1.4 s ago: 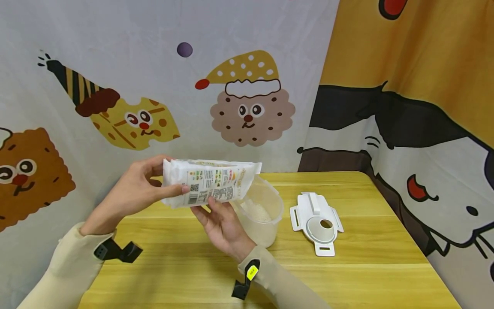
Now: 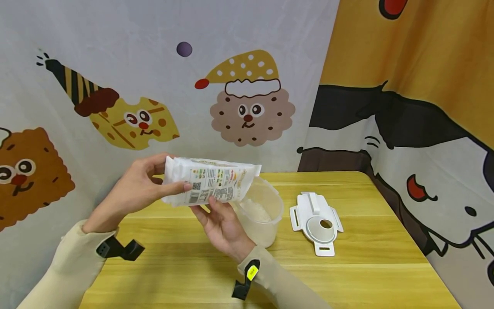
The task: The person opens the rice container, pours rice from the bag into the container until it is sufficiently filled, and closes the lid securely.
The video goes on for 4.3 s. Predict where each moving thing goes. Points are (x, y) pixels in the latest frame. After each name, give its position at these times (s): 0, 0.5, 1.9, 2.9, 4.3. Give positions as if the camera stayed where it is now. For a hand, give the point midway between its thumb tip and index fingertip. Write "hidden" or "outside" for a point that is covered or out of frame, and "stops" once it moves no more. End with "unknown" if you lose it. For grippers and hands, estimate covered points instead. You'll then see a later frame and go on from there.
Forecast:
white printed rice bag: (210, 180) (211, 181) (216, 178) (222, 171) (237, 171)
left hand: (189, 179) (190, 178) (195, 171) (207, 164) (232, 160)
right hand: (207, 188) (208, 188) (211, 187) (214, 217) (243, 153)

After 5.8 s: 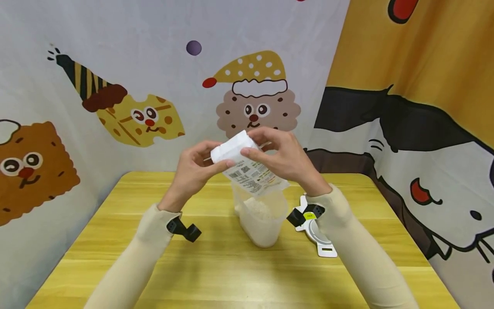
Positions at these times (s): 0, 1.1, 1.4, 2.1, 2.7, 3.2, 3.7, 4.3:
white printed rice bag: (248, 166) (242, 163) (243, 162) (241, 160) (243, 161) (251, 159) (270, 155) (301, 161)
left hand: (231, 156) (226, 156) (239, 171) (241, 174) (244, 176) (240, 180) (233, 188) (241, 199)
right hand: (245, 146) (257, 164) (259, 163) (265, 166) (264, 167) (272, 165) (289, 163) (315, 166)

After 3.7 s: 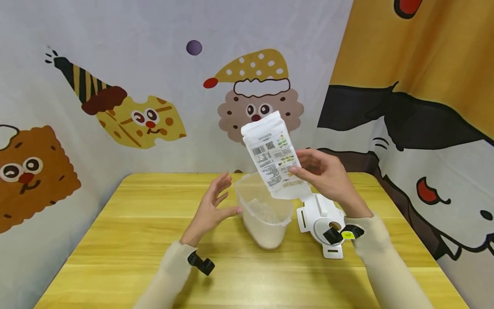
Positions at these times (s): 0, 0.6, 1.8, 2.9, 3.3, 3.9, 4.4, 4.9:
white printed rice bag: (274, 156) (305, 162) (350, 182) (365, 209) (364, 210) (362, 210) (363, 205) (363, 205)
left hand: (236, 191) (244, 201) stops
right hand: (293, 164) (320, 167) (365, 181) (385, 208) (382, 208) (361, 199) (335, 199) (324, 205)

